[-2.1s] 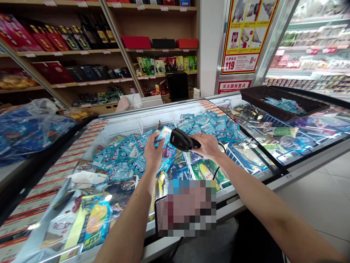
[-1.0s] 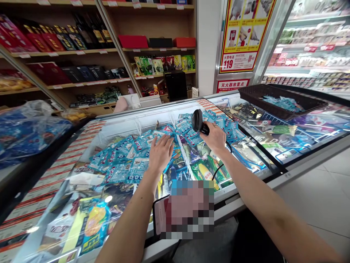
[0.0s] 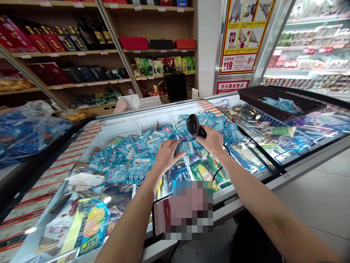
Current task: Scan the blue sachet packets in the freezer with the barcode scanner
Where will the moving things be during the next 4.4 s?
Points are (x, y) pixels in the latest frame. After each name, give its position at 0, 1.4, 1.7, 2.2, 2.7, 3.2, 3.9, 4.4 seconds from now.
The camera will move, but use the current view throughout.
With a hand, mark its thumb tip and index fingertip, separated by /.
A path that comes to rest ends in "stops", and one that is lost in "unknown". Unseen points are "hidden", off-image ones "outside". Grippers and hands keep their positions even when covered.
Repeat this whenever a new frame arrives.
black barcode scanner: (195, 126) (181, 141) (180, 141) (180, 141) (188, 132) (195, 127) stops
blue sachet packet: (184, 147) (163, 137) (163, 137) (164, 137) (161, 137) hidden hidden hidden
left hand: (185, 153)/(182, 140) (164, 141)/(159, 136) (165, 141)/(160, 136) (165, 141)/(160, 136) (163, 141)/(156, 132) (166, 144)/(168, 139) (170, 143)/(173, 138) (181, 131)/(175, 124)
right hand: (198, 136)/(200, 126) (188, 148)/(187, 138) (188, 148)/(186, 139) (187, 148)/(187, 139) (193, 140)/(195, 132) (200, 136)/(202, 129) (199, 134)/(201, 129) (197, 135)/(199, 130)

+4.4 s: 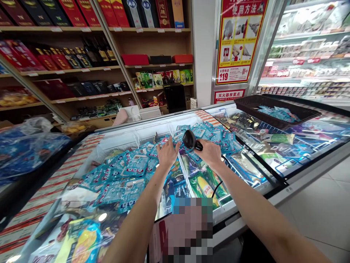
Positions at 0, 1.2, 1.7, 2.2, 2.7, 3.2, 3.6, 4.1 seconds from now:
black barcode scanner: (191, 141) (183, 147) (181, 151) (181, 151) (182, 150) (181, 151) (181, 151) (192, 139)
blue sachet packet: (178, 140) (166, 145) (165, 147) (166, 147) (166, 147) (166, 148) (165, 147) (162, 147)
left hand: (179, 144)/(173, 137) (162, 151)/(160, 148) (163, 152)/(160, 149) (163, 153)/(161, 149) (164, 153)/(161, 149) (164, 153)/(161, 149) (163, 153)/(160, 148) (163, 153)/(157, 143)
right hand: (195, 148)/(197, 143) (190, 155)/(189, 146) (188, 158)/(187, 149) (187, 159)/(187, 149) (188, 159)/(188, 149) (188, 158)/(188, 148) (188, 159)/(188, 148) (196, 148)/(198, 141)

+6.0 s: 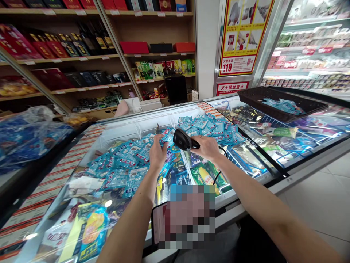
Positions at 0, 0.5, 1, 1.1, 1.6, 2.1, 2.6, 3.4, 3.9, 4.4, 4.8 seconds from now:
black barcode scanner: (184, 140) (184, 140) (190, 133) (190, 134) (194, 130) (199, 126) (201, 124) (195, 130) (194, 131) (187, 138) (187, 138)
blue sachet packet: hidden hidden hidden hidden hidden hidden (187, 145) (181, 144) (171, 139) (168, 137) (168, 137)
left hand: (167, 143)/(164, 136) (168, 143)/(164, 136) (168, 143)/(167, 135) (174, 145)/(176, 141) (167, 144)/(168, 148) (178, 148)/(181, 141) (189, 152)/(192, 145) (177, 146)/(175, 142) (173, 144)/(167, 136) (168, 141)/(162, 138) (169, 141)/(163, 138)
right hand: (191, 148)/(190, 139) (191, 148)/(190, 139) (195, 142)/(197, 134) (195, 142)/(197, 134) (198, 139)/(201, 132) (203, 135)/(205, 129) (205, 132)/(209, 127) (200, 138)/(201, 131) (199, 139)/(200, 131) (194, 145)/(194, 137) (194, 146)/(193, 137)

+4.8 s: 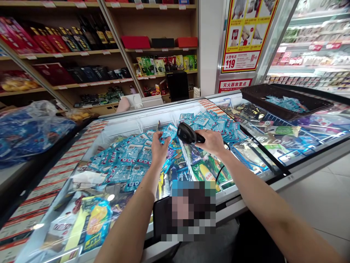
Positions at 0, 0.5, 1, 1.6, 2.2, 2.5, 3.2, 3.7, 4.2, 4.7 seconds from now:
black barcode scanner: (188, 134) (187, 136) (186, 137) (196, 126) (201, 124) (203, 123) (201, 124) (200, 124) (196, 127) (188, 135)
blue sachet packet: hidden hidden hidden hidden hidden hidden (185, 142) (185, 144) (175, 134) (171, 132)
left hand: (170, 137)/(164, 134) (170, 138)/(164, 134) (170, 137)/(165, 134) (165, 138)/(159, 130) (177, 142)/(179, 142) (181, 144)/(183, 136) (189, 148)/(189, 144) (186, 146)/(184, 143) (175, 140)/(170, 131) (171, 138)/(168, 132)
right hand: (195, 142)/(194, 133) (194, 144)/(193, 135) (194, 144)/(193, 135) (202, 135)/(203, 128) (206, 132)/(208, 126) (207, 131)/(210, 126) (206, 132)/(208, 127) (205, 133)/(207, 128) (201, 136)/(203, 129) (195, 143)/(194, 134)

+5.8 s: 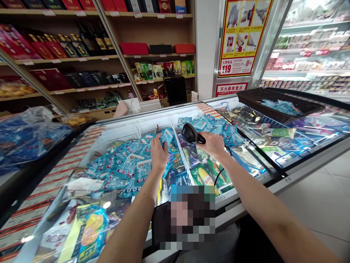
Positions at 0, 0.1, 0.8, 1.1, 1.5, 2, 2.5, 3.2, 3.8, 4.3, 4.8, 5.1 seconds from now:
black barcode scanner: (191, 134) (193, 133) (192, 134) (198, 126) (212, 122) (214, 118) (216, 116) (207, 125) (204, 130) (201, 132) (201, 131) (196, 133)
blue sachet packet: hidden hidden hidden hidden hidden hidden hidden hidden (184, 133) (181, 133) (181, 130) (173, 129)
left hand: (167, 142)/(163, 134) (165, 143)/(162, 133) (168, 148)/(173, 142) (158, 148)/(164, 142) (169, 142)/(170, 137) (185, 122)/(182, 117) (198, 120)/(196, 118) (181, 131)/(182, 127) (187, 137)/(180, 130) (185, 135)/(173, 134) (182, 135)/(175, 129) (170, 133)/(168, 128)
right hand: (197, 142)/(198, 134) (198, 141)/(199, 133) (199, 141)/(199, 134) (204, 135)/(205, 127) (214, 130)/(218, 124) (215, 126)/(218, 123) (216, 123)/(219, 123) (211, 134)/(213, 128) (209, 139)/(210, 131) (207, 141)/(208, 133) (208, 140)/(207, 132) (206, 140)/(204, 131)

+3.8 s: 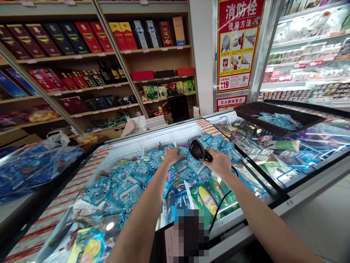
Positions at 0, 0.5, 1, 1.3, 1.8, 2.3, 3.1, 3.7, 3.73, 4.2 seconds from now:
black barcode scanner: (199, 151) (197, 153) (197, 152) (191, 155) (184, 167) (180, 171) stops
blue sachet packet: (183, 152) (180, 153) (180, 150) (171, 151) (164, 165) stops
left hand: (186, 156)/(180, 149) (183, 154)/(173, 153) (181, 155)/(174, 149) (168, 155)/(167, 150) (160, 172)/(157, 165) stops
right hand: (204, 160)/(205, 151) (203, 162)/(204, 154) (203, 161)/(203, 152) (201, 162)/(199, 153) (193, 171)/(190, 162) (189, 177)/(187, 169) (191, 178)/(189, 169) stops

